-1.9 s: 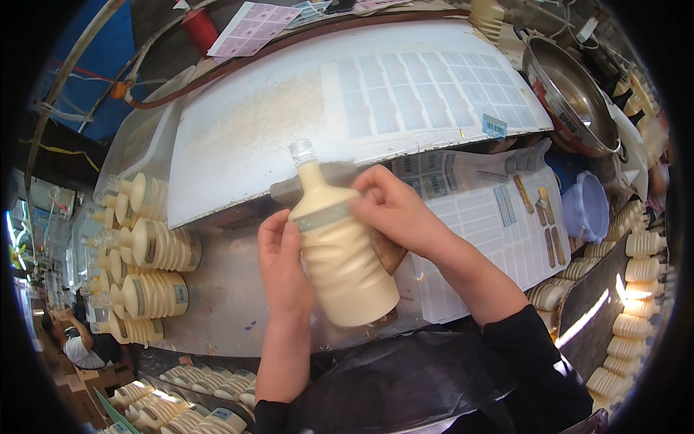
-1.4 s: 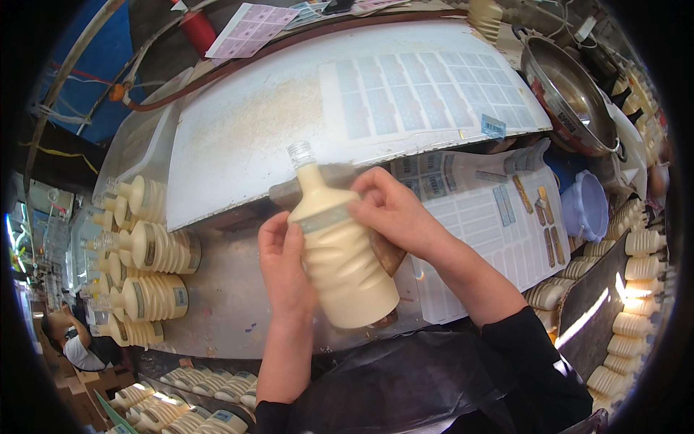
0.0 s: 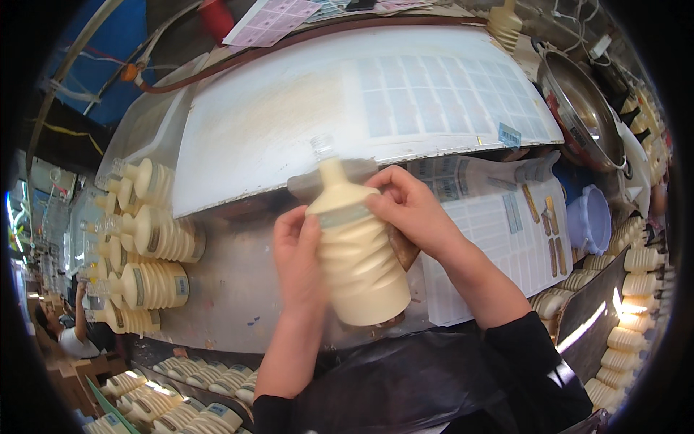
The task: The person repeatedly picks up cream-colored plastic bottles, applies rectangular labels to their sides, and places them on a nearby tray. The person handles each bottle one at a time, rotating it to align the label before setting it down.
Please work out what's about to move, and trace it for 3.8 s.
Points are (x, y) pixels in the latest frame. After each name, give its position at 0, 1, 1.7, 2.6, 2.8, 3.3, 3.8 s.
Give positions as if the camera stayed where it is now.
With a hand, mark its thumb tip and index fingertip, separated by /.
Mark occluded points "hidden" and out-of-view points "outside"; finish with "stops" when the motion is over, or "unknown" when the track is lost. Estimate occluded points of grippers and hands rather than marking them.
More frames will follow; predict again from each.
brown flat scraper: (404, 248) (398, 158) (387, 162) (322, 166) (326, 161) (348, 174) (348, 175)
left hand: (304, 216)/(304, 209) (286, 205)/(318, 198) (337, 232)/(320, 203) (383, 242)/(320, 205) (373, 232)/(313, 198) (311, 208)/(326, 204) (316, 206)/(323, 203)
right hand: (366, 199)/(368, 191) (401, 145)/(394, 131) (393, 159)/(395, 130) (333, 174)/(331, 145) (337, 170)/(337, 137) (357, 172)/(355, 140) (357, 171)/(355, 139)

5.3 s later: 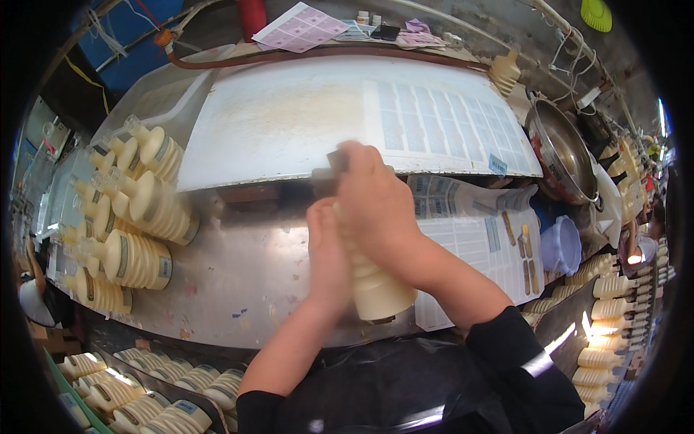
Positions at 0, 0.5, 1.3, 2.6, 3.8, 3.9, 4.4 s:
cream ribbed plastic bottle: (369, 252) (369, 243) (362, 240) (360, 237) (353, 235) (350, 235) (357, 239)
brown flat scraper: (338, 163) (388, 172) (405, 196) (395, 207) hidden hidden hidden
long gray-blue label strip: hidden (362, 208) (354, 208) (353, 203) (348, 196) (346, 196) (357, 195)
blue barcode label: hidden hidden hidden hidden (434, 295) (433, 299) (451, 309)
left hand: (322, 207)/(340, 201) (338, 205)/(337, 199) (369, 267)/(319, 222) (369, 261)/(319, 203) (352, 288)/(307, 247) (349, 290)/(306, 252) (351, 307)/(322, 279)
right hand: (344, 180)/(347, 149) (395, 172)/(401, 148) (399, 201)/(403, 177) (410, 202)/(409, 183) (433, 320)/(437, 301) (433, 325)/(436, 306) (456, 325)/(452, 317)

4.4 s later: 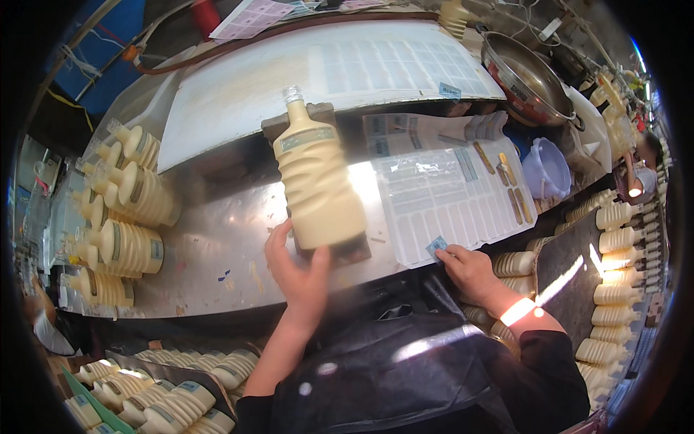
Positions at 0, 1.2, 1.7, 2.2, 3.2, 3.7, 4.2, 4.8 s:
brown flat scraper: hidden (387, 251) (378, 257) stops
blue barcode label: (437, 247) (346, 216) (333, 227) stops
left hand: (322, 248)/(289, 223) (330, 219)/(291, 199) (315, 224)/(288, 205) (312, 225)/(288, 208) (309, 229)/(287, 208) (322, 229)/(289, 206) (323, 232)/(287, 207) (330, 230)/(286, 205)
right hand: (447, 265)/(439, 255) (347, 220)/(349, 200) (344, 216)/(348, 201) (343, 219)/(350, 204) (347, 220)/(350, 201) (343, 226)/(350, 202) (344, 223)/(349, 205) (341, 225)/(349, 198)

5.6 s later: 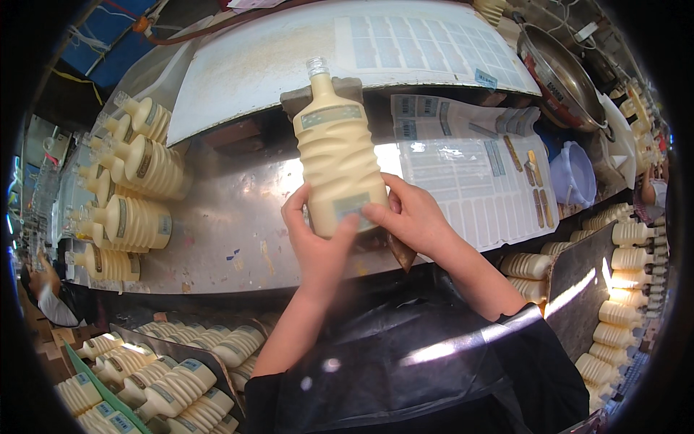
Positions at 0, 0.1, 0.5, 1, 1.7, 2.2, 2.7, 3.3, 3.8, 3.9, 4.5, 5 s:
brown flat scraper: (402, 252) (403, 250) (402, 250) (400, 242) (400, 242) (399, 243) (399, 242) (392, 182) (337, 237) (345, 209) (387, 191) (351, 239)
left hand: (348, 215)/(309, 187) (337, 213)/(307, 187) (341, 220)/(309, 187) (361, 220)/(306, 184) (361, 220)/(308, 185) (341, 214)/(307, 185) (353, 219)/(307, 186) (358, 220)/(304, 183) (296, 209)/(302, 185) (287, 209)/(300, 184) (340, 201)/(302, 180) (327, 200)/(305, 179)
right hand: (365, 209)/(375, 179) (369, 205)/(373, 179) (372, 203)/(373, 178) (363, 201)/(377, 167) (364, 203)/(376, 169) (364, 202)/(377, 167) (364, 202)/(378, 168) (390, 180)/(385, 162) (369, 254)/(357, 241) (358, 251)/(349, 237) (389, 195)/(396, 167) (381, 241)/(370, 234)

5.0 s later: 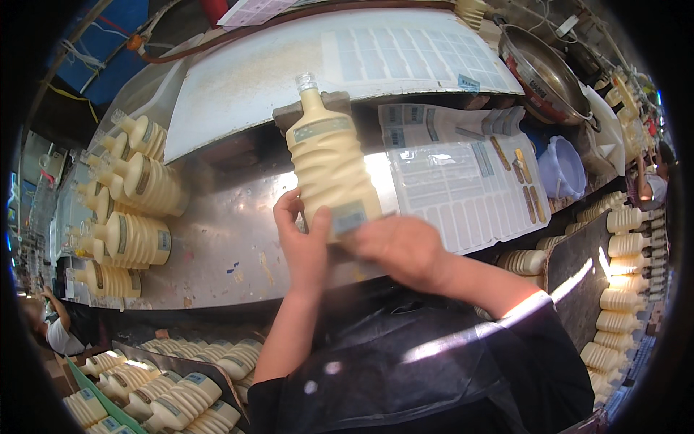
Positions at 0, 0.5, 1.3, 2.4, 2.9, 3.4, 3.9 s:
cream ribbed plastic bottle: (330, 168) (333, 166) (330, 178) (137, 292) hidden hidden hidden
brown flat scraper: (345, 245) (319, 233) (337, 143) (451, 137) (534, 240) (573, 320) (585, 368)
long gray-blue label strip: (322, 128) (323, 128) (307, 143) hidden hidden hidden hidden
cream ribbed plastic bottle: hidden hidden hidden hidden (609, 367) (583, 379) (598, 361)
left hand: (320, 211)/(298, 192) (289, 203)/(299, 190) (290, 100)/(289, 85) (95, 290)/(93, 294) unknown
right hand: (374, 246)/(363, 240) (337, 267)/(326, 254) (336, 138)/(341, 118) (449, 126)/(438, 109) (564, 230)/(556, 234) (609, 377)/(612, 390) (607, 358)/(607, 362)

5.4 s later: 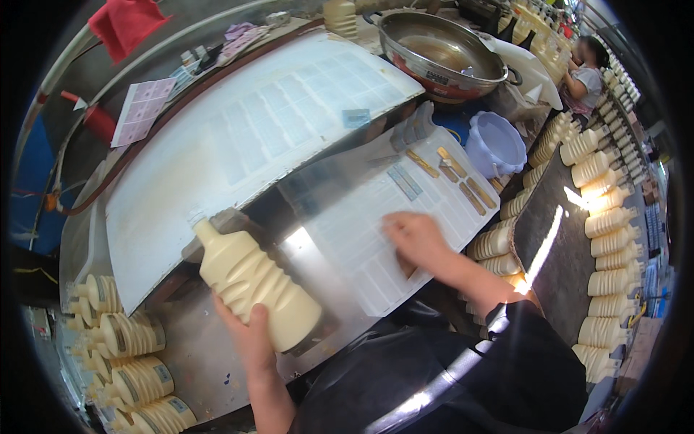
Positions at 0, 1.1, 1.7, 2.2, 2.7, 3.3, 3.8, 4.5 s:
brown flat scraper: (407, 264) (443, 251) hidden hidden hidden hidden hidden (302, 254)
gold label strip: (422, 164) (421, 228) (416, 245) (416, 245) (416, 245) (416, 245) (416, 245) hidden
long gray-blue label strip: (409, 180) (409, 180) (391, 253) (389, 282) (391, 288) (217, 258) (222, 264) (248, 254)
left hand: (259, 307)/(219, 283) (251, 299)/(215, 278) (353, 308)/(357, 292) (385, 313)/(382, 292) (367, 331)/(362, 308) (192, 282)/(184, 279) (201, 277)/(195, 277) (216, 266)/(215, 257)
right hand: (387, 233)/(385, 222) (433, 219)/(419, 210) (410, 283)/(393, 266) (419, 296)/(405, 280) (413, 292)/(409, 288) (243, 258)/(227, 260) (251, 251)/(240, 252) (273, 232)/(259, 218)

